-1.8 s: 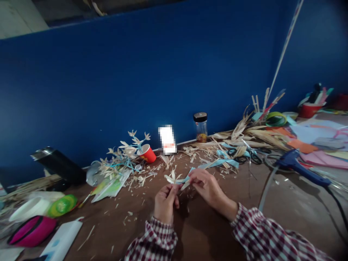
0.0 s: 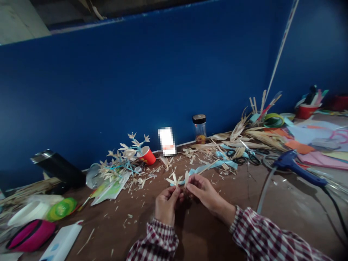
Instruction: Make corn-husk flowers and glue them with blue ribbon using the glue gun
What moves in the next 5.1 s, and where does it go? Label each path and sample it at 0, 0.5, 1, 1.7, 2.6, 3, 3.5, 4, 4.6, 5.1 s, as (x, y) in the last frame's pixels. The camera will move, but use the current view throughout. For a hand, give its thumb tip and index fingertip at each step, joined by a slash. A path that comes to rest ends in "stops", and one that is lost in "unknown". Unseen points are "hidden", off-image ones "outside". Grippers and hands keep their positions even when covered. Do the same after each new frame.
left hand: (180, 187)/(179, 187) (181, 190)/(182, 188) (183, 192)/(186, 189) (184, 191)/(186, 189) (181, 191)/(184, 191) (181, 192)/(184, 191) (179, 189)/(181, 188) (180, 190)/(182, 185) (182, 189)/(184, 185) (181, 191)/(184, 193)
right hand: (186, 184)/(189, 186) (185, 187)/(186, 188) (185, 186)/(186, 188) (184, 186)/(185, 188) (188, 186)/(186, 179) (187, 189)/(185, 188) (186, 186)/(186, 182) (184, 188)/(180, 189) (184, 188)/(183, 194) (188, 186)/(186, 179)

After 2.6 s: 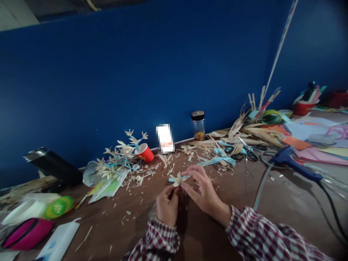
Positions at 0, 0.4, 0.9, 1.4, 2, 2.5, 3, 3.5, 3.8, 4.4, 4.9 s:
corn-husk flower on a stem: (178, 181) (177, 180) (173, 178) (174, 180) (174, 180) (178, 180) (177, 179) (175, 180) (178, 182) (181, 182) (185, 187)
left hand: (180, 188)/(183, 187) (180, 188)/(183, 187) (177, 185)/(180, 185) (179, 186)/(180, 182) (180, 186)/(183, 182) (180, 188)/(183, 189) (179, 187)/(183, 188) (174, 187)/(177, 187) (177, 190)/(180, 186) (180, 190)/(184, 187) (185, 195)/(192, 191)
right hand: (186, 183)/(184, 175) (185, 185)/(184, 185) (185, 182)/(185, 179) (182, 185)/(178, 186) (182, 184)/(181, 191) (187, 183)/(185, 175) (186, 188)/(181, 190) (188, 182)/(186, 172) (186, 180)/(185, 187) (188, 178)/(184, 181) (187, 182)/(188, 190)

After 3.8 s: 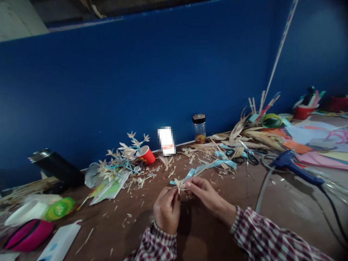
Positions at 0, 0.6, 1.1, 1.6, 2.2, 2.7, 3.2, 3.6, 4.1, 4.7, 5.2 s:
corn-husk flower on a stem: (179, 185) (182, 185) (186, 190) (181, 184) (180, 183) (180, 183) (175, 181) (173, 180) (173, 180) (180, 182) (180, 181)
single corn-husk petal: hidden hidden hidden hidden hidden hidden (182, 181) (192, 182) stops
blue hot glue gun: (288, 161) (288, 161) (288, 161) (288, 161) (288, 161) (288, 161) (288, 161) (288, 161) (288, 161) (296, 162) (302, 159)
left hand: (178, 193)/(182, 189) (181, 193)/(185, 190) (186, 198)/(193, 194) (182, 194)/(184, 194) (180, 191)/(182, 193) (180, 192)/(183, 194) (178, 188)/(180, 191) (177, 186)/(179, 188) (177, 187)/(178, 187) (185, 191)/(183, 188) (183, 189)/(182, 188)
right hand: (187, 183)/(186, 190) (189, 181)/(185, 184) (188, 185)/(190, 193) (186, 196)/(187, 185) (189, 188)/(185, 175) (188, 188)/(185, 188) (193, 179)/(189, 179) (196, 177)/(192, 179) (197, 227)/(192, 226) (304, 177)/(307, 171) (316, 173)/(315, 167)

